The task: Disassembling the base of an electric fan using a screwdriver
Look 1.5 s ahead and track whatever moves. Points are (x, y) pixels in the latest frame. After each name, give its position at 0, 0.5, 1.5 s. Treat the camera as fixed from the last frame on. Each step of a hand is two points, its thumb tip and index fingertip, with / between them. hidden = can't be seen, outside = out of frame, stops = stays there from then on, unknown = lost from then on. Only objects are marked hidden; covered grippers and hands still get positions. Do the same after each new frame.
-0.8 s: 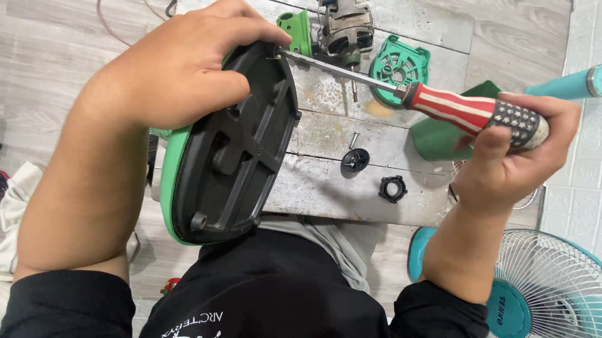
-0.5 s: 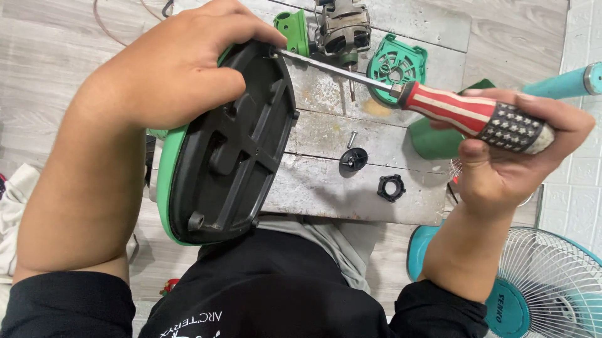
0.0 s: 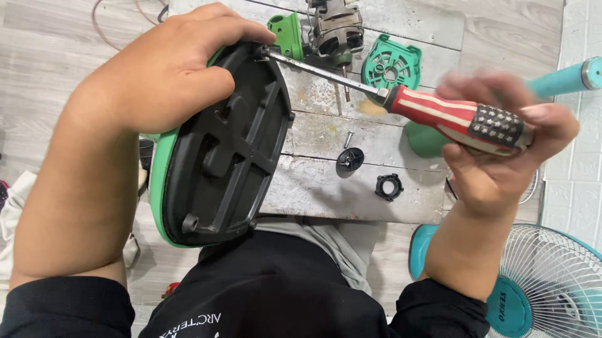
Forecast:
screwdriver with stars-and-stripes handle: (428, 108) (426, 93) (424, 109)
right hand: (442, 148)/(530, 115) (455, 130)/(524, 71) (442, 146)/(493, 104)

